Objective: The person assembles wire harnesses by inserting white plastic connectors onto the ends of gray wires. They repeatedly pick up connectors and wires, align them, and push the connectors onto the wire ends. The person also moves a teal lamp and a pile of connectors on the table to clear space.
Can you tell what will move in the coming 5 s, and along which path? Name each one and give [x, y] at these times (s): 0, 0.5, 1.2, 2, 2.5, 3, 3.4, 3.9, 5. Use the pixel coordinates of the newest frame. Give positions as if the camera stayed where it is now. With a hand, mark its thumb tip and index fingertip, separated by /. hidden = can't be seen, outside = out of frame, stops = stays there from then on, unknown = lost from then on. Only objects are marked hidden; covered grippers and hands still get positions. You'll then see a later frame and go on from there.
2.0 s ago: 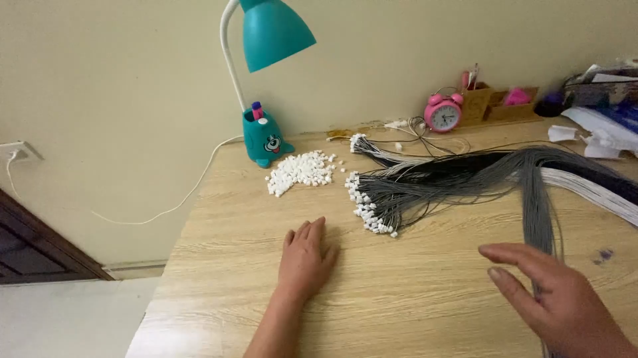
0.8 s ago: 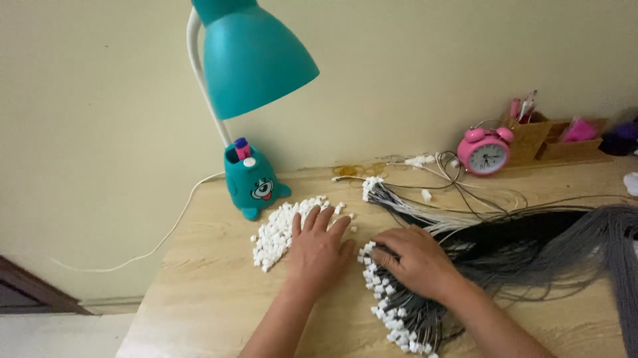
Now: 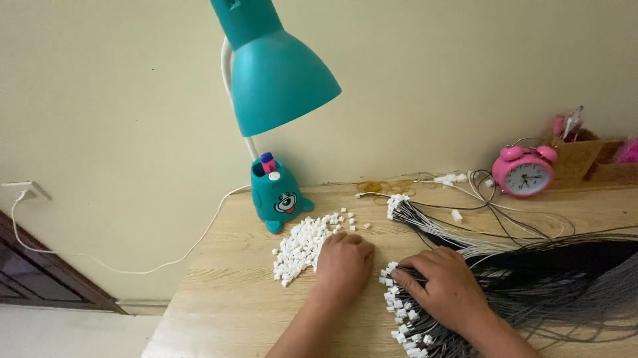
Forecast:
pile of white plastic connectors: [306, 247] [334, 261] [323, 273] [314, 260] stops
left hand: [373, 250]/[367, 255] [353, 219]/[342, 198] [341, 232]/[346, 231] [286, 201]/[275, 180] [280, 200]/[274, 173] [392, 237]/[388, 225] [375, 280]/[367, 281] [380, 252]/[391, 225] [348, 296]/[366, 293]
right hand: [393, 276]/[401, 272] [392, 276]/[400, 271] [392, 275]/[398, 272] [400, 266]/[398, 266] [397, 271]/[399, 268] [399, 269]/[405, 275] [408, 258]/[412, 268] [411, 256]/[414, 268] [406, 270]/[398, 265]

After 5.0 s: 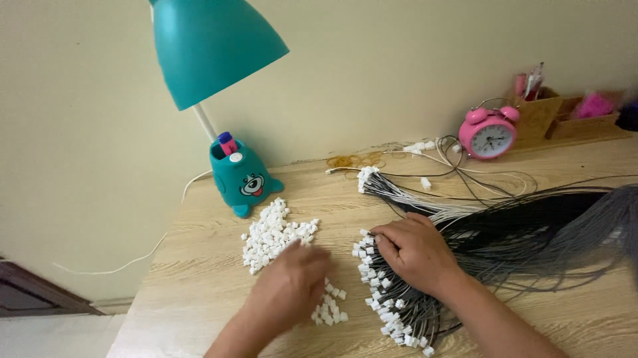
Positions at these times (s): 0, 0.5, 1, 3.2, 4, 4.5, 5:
pile of white plastic connectors: [282, 244] [297, 270] [297, 281] [290, 263] stops
gray wire bundle with white connectors: [411, 296] [410, 293] [411, 295] [454, 271] [449, 283] [435, 294] [435, 294]
left hand: [320, 271]/[338, 266] [293, 204]/[289, 195] [326, 236]/[325, 232] [493, 331]/[428, 226] [431, 307]/[436, 276] outside outside

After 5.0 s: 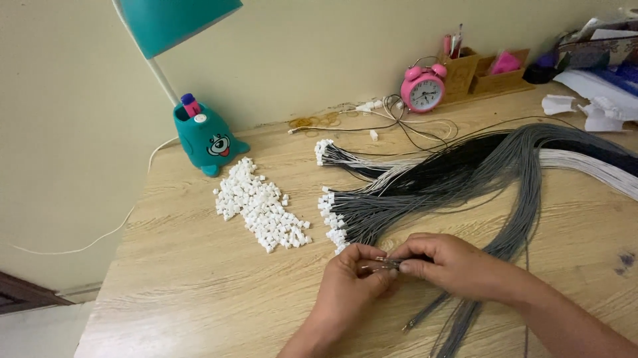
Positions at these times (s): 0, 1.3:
bunch of gray wires: [409, 262] [411, 247]
left hand: [394, 271]/[382, 259] [382, 218]/[388, 200]
right hand: [401, 267]/[389, 262] [396, 248]/[394, 258]

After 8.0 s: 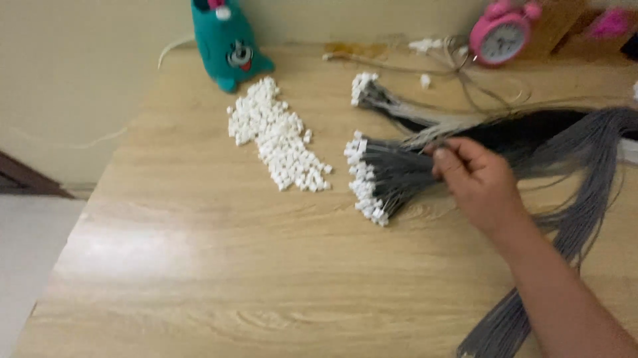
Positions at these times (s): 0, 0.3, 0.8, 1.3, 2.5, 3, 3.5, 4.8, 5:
bunch of gray wires: [444, 153] [439, 140] [406, 140] [399, 141] [430, 126] [444, 90] [428, 119] [420, 140] [428, 141]
gray wire bundle with white connectors: [399, 174] [399, 174] [399, 174] [399, 174] [399, 174] [417, 165] [421, 185] [429, 211] [429, 211]
black and white wire bundle with connectors: [396, 109] [396, 109] [396, 109] [396, 109] [396, 109] [396, 109] [396, 109] [387, 131] [384, 136]
right hand: [440, 153]/[429, 150] [430, 146]/[426, 144] [406, 142]/[396, 147] [402, 143]/[394, 158] [413, 137]/[413, 146] [428, 95]/[420, 108] [413, 121]/[409, 135] [407, 145]/[408, 162] [409, 149]/[415, 163]

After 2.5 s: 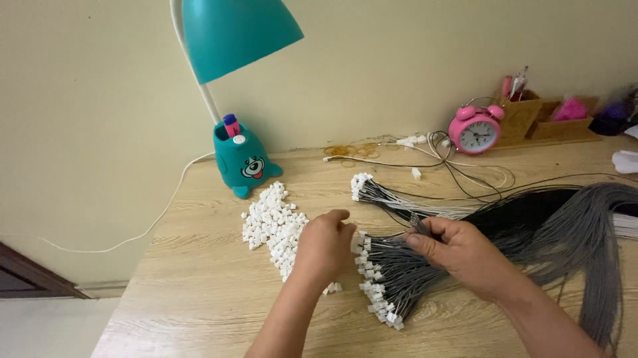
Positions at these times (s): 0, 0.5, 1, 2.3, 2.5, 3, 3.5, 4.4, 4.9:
bunch of gray wires: [423, 228] [429, 196] [420, 219] [417, 237] [424, 240] [493, 205] [412, 227] [415, 227] [412, 232]
gray wire bundle with white connectors: [404, 271] [414, 275] [422, 292] [433, 311] stops
black and white wire bundle with connectors: [390, 201] [390, 201] [390, 201] [388, 221] [389, 226] [383, 222] stops
single white connector with wires: hidden hidden hidden hidden [358, 221] [372, 235] [372, 234] [383, 241] [381, 241]
left hand: [350, 225]/[347, 215] [369, 229]/[365, 250] [377, 258]/[369, 278] [360, 220]/[354, 215] [364, 228]/[355, 216] [375, 245]/[376, 234] [372, 237]/[374, 233] [378, 239]/[380, 240] [376, 237]/[380, 236]
right hand: [409, 238]/[410, 246] [416, 201]/[412, 211] [407, 222]/[406, 233] [405, 244]/[409, 259] [408, 249]/[416, 260] [464, 209]/[469, 217] [393, 232]/[393, 237] [398, 231]/[402, 234] [395, 239]/[395, 240]

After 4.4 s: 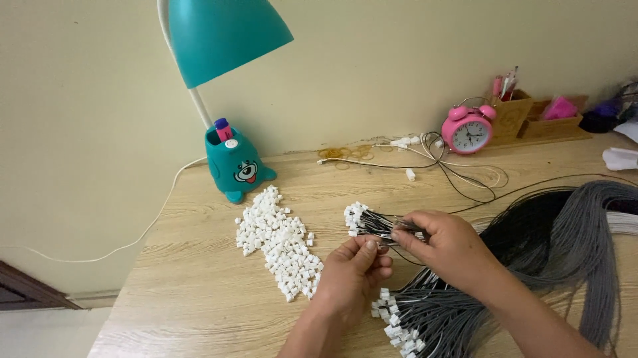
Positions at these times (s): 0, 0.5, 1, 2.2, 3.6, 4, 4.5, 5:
teal desk lamp: [235, 165] [235, 165] [235, 165] [235, 165] [235, 165] [236, 161] [281, 152] [299, 147]
bunch of gray wires: [412, 230] [408, 235] [407, 238] [402, 239] [400, 241] [400, 246] stops
left hand: [375, 243]/[377, 244] [373, 241]/[377, 240] [371, 241]/[376, 239] [375, 242]/[378, 242] [243, 159]/[197, 143] [249, 156]/[203, 128] [292, 146]/[247, 121] [299, 158]/[291, 142]
right hand: [394, 234]/[399, 237] [391, 243]/[392, 244] [391, 245]/[391, 245] [390, 246]/[393, 243] [384, 247]/[385, 248] [383, 252]/[389, 255] stops

